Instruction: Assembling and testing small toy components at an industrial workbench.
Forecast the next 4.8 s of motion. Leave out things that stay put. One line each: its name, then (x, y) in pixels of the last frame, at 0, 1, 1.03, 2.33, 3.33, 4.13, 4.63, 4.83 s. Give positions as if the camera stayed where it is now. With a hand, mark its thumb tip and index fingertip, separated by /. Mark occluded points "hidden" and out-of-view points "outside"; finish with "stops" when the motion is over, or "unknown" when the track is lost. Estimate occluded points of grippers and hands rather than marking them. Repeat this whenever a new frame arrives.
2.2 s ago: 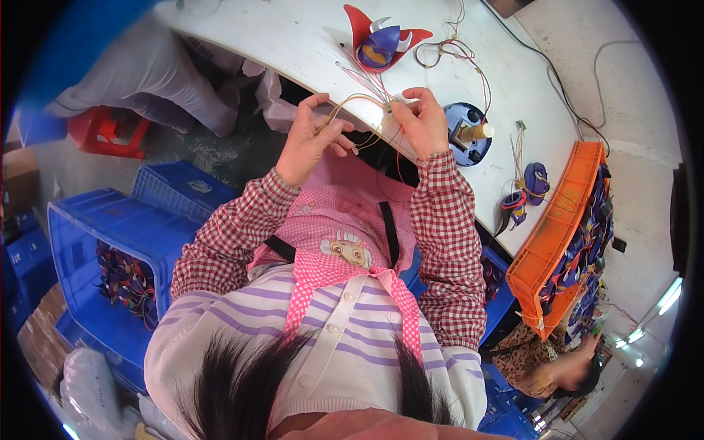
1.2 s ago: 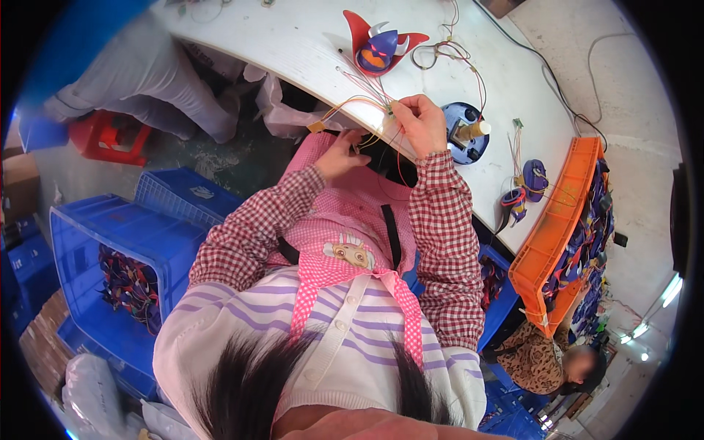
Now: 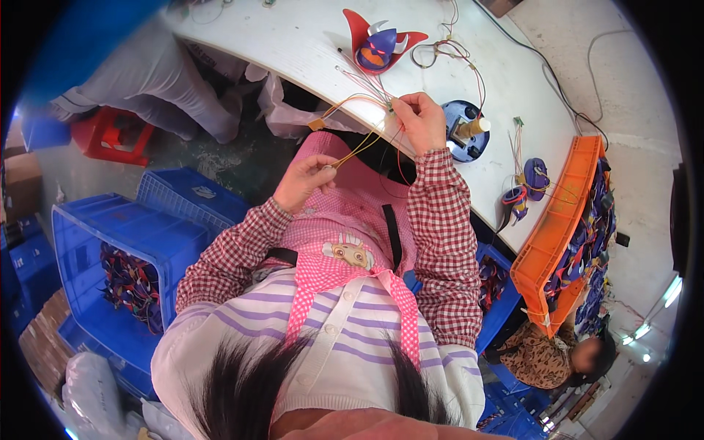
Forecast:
purple horned toy head with red collar: (377, 47) (377, 47) (377, 47) (377, 47) (377, 47) (377, 47) (387, 24) (395, 22)
round purple toy base: (463, 131) (463, 131) (463, 131) (463, 131) (463, 131) (477, 127) (481, 118) (481, 118)
green circuit board with wires, speaker and tan switch board: (389, 106) (390, 106) (390, 106) (394, 94) (434, 65) stops
beige test plug with power leads: (470, 129) (470, 129) (470, 129) (470, 129) (470, 124) (503, 118) (501, 110) (503, 112)
left hand: (332, 174)/(337, 164) (313, 138)/(328, 140) (311, 134)/(326, 137) (357, 136)/(359, 149) (397, 70)/(394, 62) (456, 151)/(464, 98) (383, 40)/(352, 21) (393, 35)/(364, 14)

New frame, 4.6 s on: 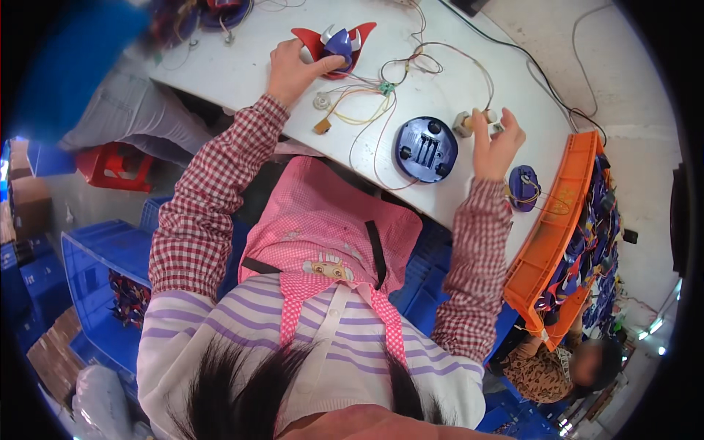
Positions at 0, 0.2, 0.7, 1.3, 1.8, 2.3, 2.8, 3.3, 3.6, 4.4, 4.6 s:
purple horned toy head with red collar: (337, 49) (344, 45) (343, 37) (420, 126) (379, 75) outside outside hidden hidden hidden hidden
round purple toy base: (426, 150) (426, 150) (426, 150) (423, 154) (390, 114) outside hidden hidden hidden hidden hidden
green circuit board with wires, speaker and tan switch board: (386, 88) (386, 88) (380, 87) (395, 93) (411, 101) hidden hidden hidden hidden hidden hidden
purple horned toy head with red collar: (498, 220) (498, 220) (498, 220) (498, 220) (498, 220) (498, 220) (498, 220) (503, 222) (498, 223) (478, 228) (465, 241)
round purple toy base: (524, 188) (524, 188) (524, 188) (524, 188) (524, 188) (524, 188) (524, 188) (524, 188) (520, 197) (599, 169) (594, 185)
green circuit board with wires, speaker and tan switch board: (499, 132) (499, 132) (499, 132) (499, 132) (499, 132) (499, 132) (499, 132) (499, 132) (499, 132) (499, 132) (476, 145)
left hand: (339, 65)/(310, 48) (348, 58)/(320, 40) (354, 59)/(327, 39) (410, 145)/(399, 105) (380, 103)/(389, 71) outside outside (554, 151)/(554, 134) (520, 211)/(541, 185) (607, 143)/(596, 120) (600, 133)/(590, 128)
right hand: (475, 114)/(495, 112) (403, 103)/(410, 86) (383, 96)/(392, 83) (438, 139)/(451, 125) (431, 92)/(435, 76) (351, 117)/(360, 110) (351, 110)/(362, 102) (500, 244)/(506, 238) (487, 241)/(513, 239) (459, 230)/(494, 221) (443, 249)/(481, 237)

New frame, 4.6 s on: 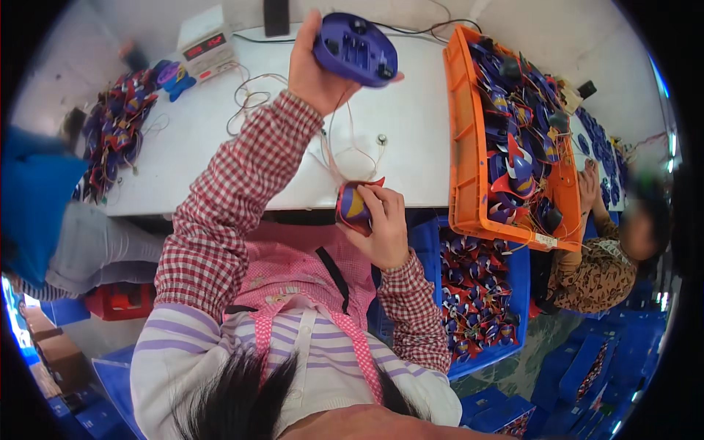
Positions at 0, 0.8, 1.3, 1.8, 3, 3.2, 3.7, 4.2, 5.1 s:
beige test plug with power leads: (304, 113) (304, 113) hidden hidden (284, 112) (284, 119) (286, 131) (288, 124) (271, 135)
purple horned toy head with red collar: (355, 203) (226, 273) (183, 159) (175, 143) (171, 157) stops
round purple toy base: (356, 49) (257, 146) (253, 148) (248, 150) (276, 135) (282, 135) (281, 136) (285, 137) (267, 141)
green circuit board with wires, speaker and tan switch board: (320, 126) (180, 298) (210, 203) (165, 202) (165, 202) (165, 202) (165, 202) (165, 202) (182, 199)
left hand: (329, 18)/(363, 22) (253, 135)/(265, 124) (194, 136)/(199, 110) (204, 149)/(197, 128) (264, 128)/(255, 125) (266, 133)/(260, 130) (268, 136)/(263, 131) (268, 133)/(263, 131) (186, 234)/(175, 223)
right hand: (346, 224)/(360, 188) (260, 283)/(227, 261) (214, 147)/(187, 147) (200, 134)/(174, 137) (276, 114)/(284, 104) (278, 124)/(281, 111) (280, 137)/(280, 126) (281, 134)/(285, 124) (188, 203)/(190, 186)

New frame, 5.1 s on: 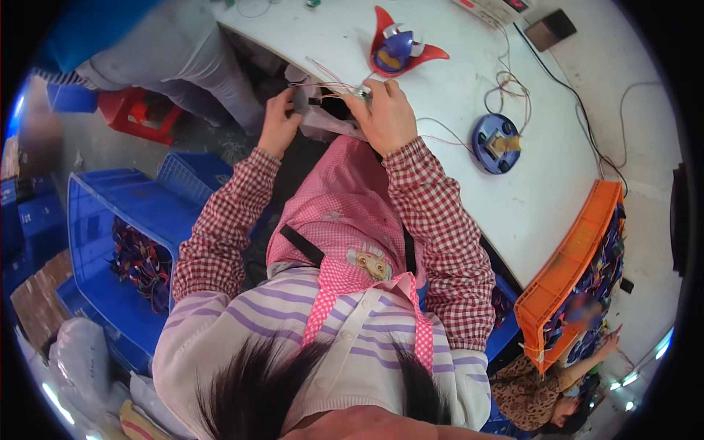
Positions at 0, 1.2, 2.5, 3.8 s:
green circuit board with wires, speaker and tan switch board: (362, 93) (395, 102) (385, 87) (388, 95)
left hand: (298, 114)/(293, 92) (342, 145)/(349, 126) (351, 151)/(356, 145) (380, 88)/(378, 86)
right hand: (356, 99)/(370, 85) (364, 184)/(374, 165) (361, 163)/(362, 155) (373, 162)/(370, 161)

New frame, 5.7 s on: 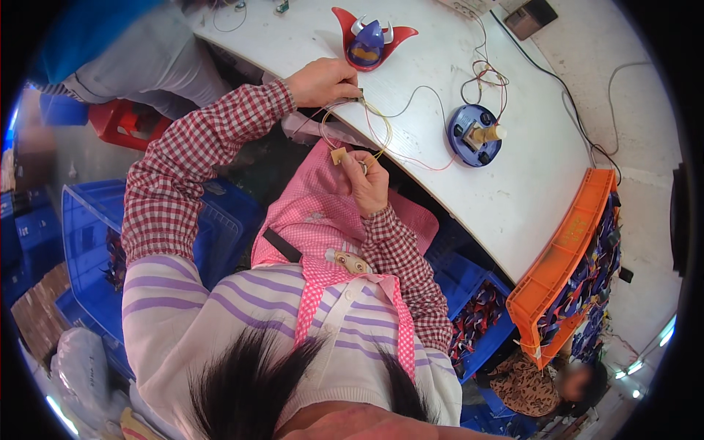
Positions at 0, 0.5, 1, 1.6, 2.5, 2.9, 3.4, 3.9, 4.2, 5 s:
green circuit board with wires, speaker and tan switch board: (357, 97) (339, 81) (329, 76) (333, 78) (330, 77) (334, 81) (335, 90) (332, 92) (333, 95) (322, 92)
left hand: (355, 92)/(351, 88) (338, 98)/(329, 92) (321, 147)/(324, 152) (338, 151)/(349, 141) (343, 158)/(347, 147) (334, 162)/(334, 147) (329, 177)/(329, 164) (335, 173)/(338, 153) (334, 172)/(337, 152) (310, 93)/(316, 73)

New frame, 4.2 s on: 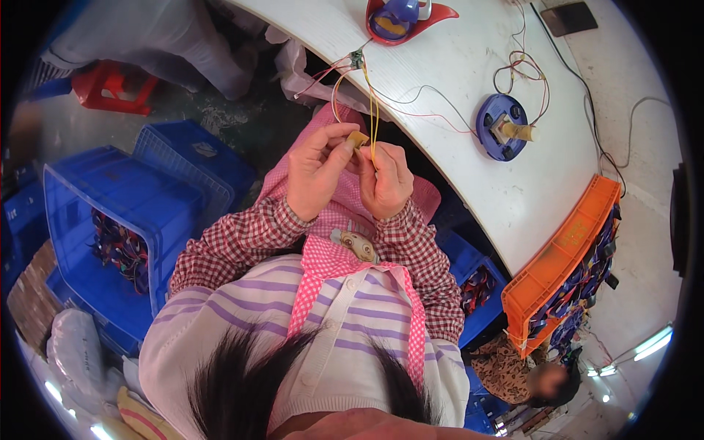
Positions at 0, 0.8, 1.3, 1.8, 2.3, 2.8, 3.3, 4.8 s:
green circuit board with wires, speaker and tan switch board: (356, 59) (343, 55) (354, 56) (370, 66) (400, 69) (358, 59) (343, 52) (381, 75)
left hand: (349, 148)/(354, 125) (327, 54)/(336, 32) (348, 54)/(352, 49) (364, 64)/(371, 57) (390, 68)/(396, 59) (382, 137)/(383, 122) (383, 143)/(379, 137) (383, 159)/(389, 147)
right hand: (360, 153)/(365, 141) (382, 144)/(380, 134) (391, 134)/(389, 126) (410, 125)/(405, 119) (436, 118)/(431, 115) (419, 124)/(409, 123) (416, 102)/(438, 84) (377, 72)/(384, 72)

